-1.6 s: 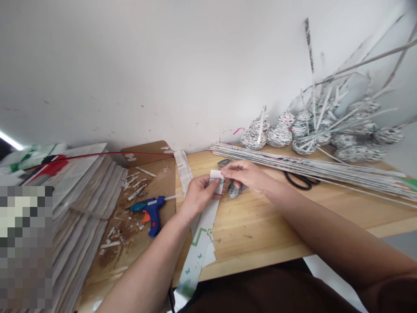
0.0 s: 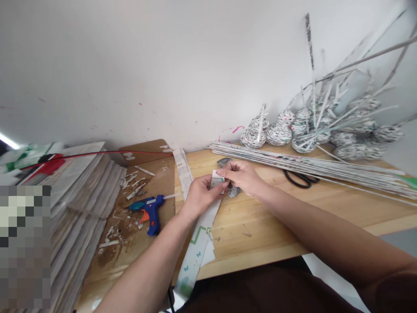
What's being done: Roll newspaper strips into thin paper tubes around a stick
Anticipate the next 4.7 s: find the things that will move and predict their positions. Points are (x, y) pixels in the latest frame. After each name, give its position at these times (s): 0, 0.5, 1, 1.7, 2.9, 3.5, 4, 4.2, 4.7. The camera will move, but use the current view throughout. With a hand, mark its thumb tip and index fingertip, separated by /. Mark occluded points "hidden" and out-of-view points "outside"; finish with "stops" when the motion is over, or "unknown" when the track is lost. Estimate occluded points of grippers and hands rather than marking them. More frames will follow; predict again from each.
gray cloth rag: (233, 187) (233, 187) (233, 187) (233, 187) (233, 187) (233, 187) (227, 177) (227, 178) (230, 190)
left hand: (228, 184)/(227, 186) (224, 180)/(224, 186) (223, 177)/(226, 181) (224, 180)/(227, 184) (222, 177)/(226, 179) (224, 179)/(227, 184) (219, 174)/(221, 178) (220, 174)/(222, 177) (220, 175)/(222, 182)
right hand: (216, 171)/(227, 176) (216, 175)/(219, 182) (219, 169)/(222, 177) (216, 171)/(222, 175) (217, 169)/(220, 175) (216, 168)/(223, 175) (227, 174)/(225, 175) (222, 169)/(228, 175) (221, 167)/(218, 170)

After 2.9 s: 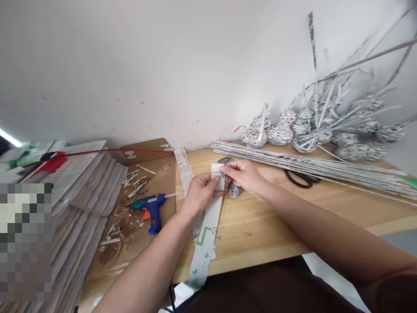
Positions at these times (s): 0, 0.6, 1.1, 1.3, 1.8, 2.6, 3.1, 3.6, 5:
gray cloth rag: (233, 185) (233, 185) (229, 176) (228, 177) (233, 189) stops
right hand: (219, 168)/(221, 174) (218, 167)/(224, 174) (228, 173)/(226, 174) (223, 168)/(229, 174) (222, 166)/(220, 169) (220, 170)/(220, 178) (219, 168)/(221, 176) stops

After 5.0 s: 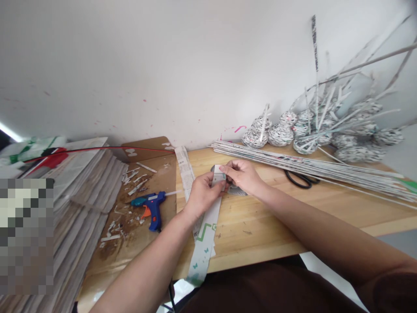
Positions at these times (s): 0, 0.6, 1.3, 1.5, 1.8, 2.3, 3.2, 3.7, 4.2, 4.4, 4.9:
left hand: (228, 182)/(227, 183) (227, 178)/(225, 181) (229, 182)/(226, 180) (228, 181)/(225, 182) (226, 179)/(226, 186) (229, 180)/(229, 187) (232, 181)/(233, 186) stops
right hand: (218, 166)/(226, 173) (217, 173)/(219, 174) (218, 172)/(220, 175) (216, 175)/(222, 177) (215, 175)/(223, 176) (216, 175)/(224, 176) (216, 176)/(225, 177) (217, 174)/(225, 175) (222, 167)/(221, 171) (222, 166)/(219, 171) (219, 172)/(222, 176)

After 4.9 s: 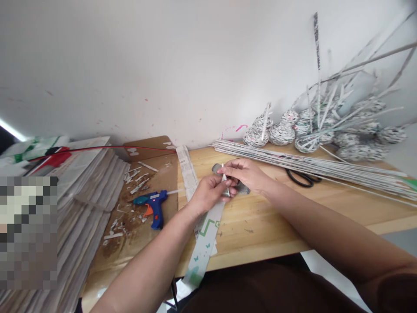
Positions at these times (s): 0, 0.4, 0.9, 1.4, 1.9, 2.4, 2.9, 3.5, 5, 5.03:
newspaper strip with green print: (209, 226) (209, 224) (210, 222) (211, 221) (211, 219) (213, 218) (214, 219) (213, 220) (213, 216) (213, 215)
left hand: (236, 181)/(237, 186) (236, 182)/(237, 188) (237, 183)/(237, 189) (237, 184)/(237, 190) (237, 183)/(239, 189) (238, 184)/(239, 190) (241, 189)/(240, 197) stops
right hand: (221, 171)/(223, 174) (221, 168)/(225, 172) (222, 169)/(223, 173) (224, 166)/(225, 171) (222, 169)/(223, 173) (223, 167)/(229, 172) (230, 157)/(233, 160) (228, 161)/(229, 166) (224, 167)/(230, 171) (224, 166)/(229, 170)

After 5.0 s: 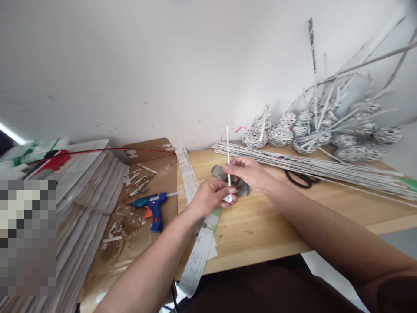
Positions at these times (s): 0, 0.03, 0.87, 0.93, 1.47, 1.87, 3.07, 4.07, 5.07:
newspaper strip with green print: (213, 217) (213, 217) (213, 216) (213, 216) (212, 216) (212, 211) (216, 210) (228, 197) (232, 194)
gray cloth rag: (237, 183) (237, 183) (237, 183) (237, 183) (237, 183) hidden (226, 173) stops
left hand: (239, 188)/(238, 196) (239, 188)/(238, 196) (238, 188)/(238, 195) (238, 188)/(239, 195) (239, 189)/(240, 194) (233, 181)/(235, 185) (236, 187)/(237, 193) (237, 189)/(238, 193) (238, 192)/(240, 196)

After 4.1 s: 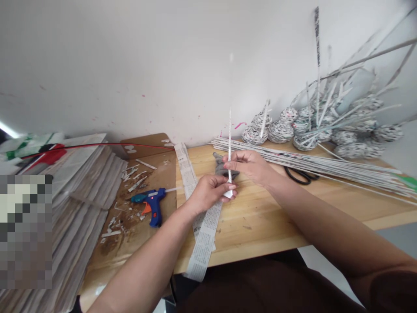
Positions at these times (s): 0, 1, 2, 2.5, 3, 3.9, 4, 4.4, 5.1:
newspaper strip with green print: (227, 193) (231, 190) (231, 188) (231, 189) (231, 187) (233, 183) (233, 183) (232, 182) (230, 181)
right hand: (225, 166)/(226, 168) (229, 161)/(228, 162) (229, 158)/(231, 163) (233, 151)/(227, 163) (229, 156)/(225, 163) (233, 157)/(234, 161) (233, 157)/(232, 161) (231, 157)/(227, 159) (235, 149)/(224, 155)

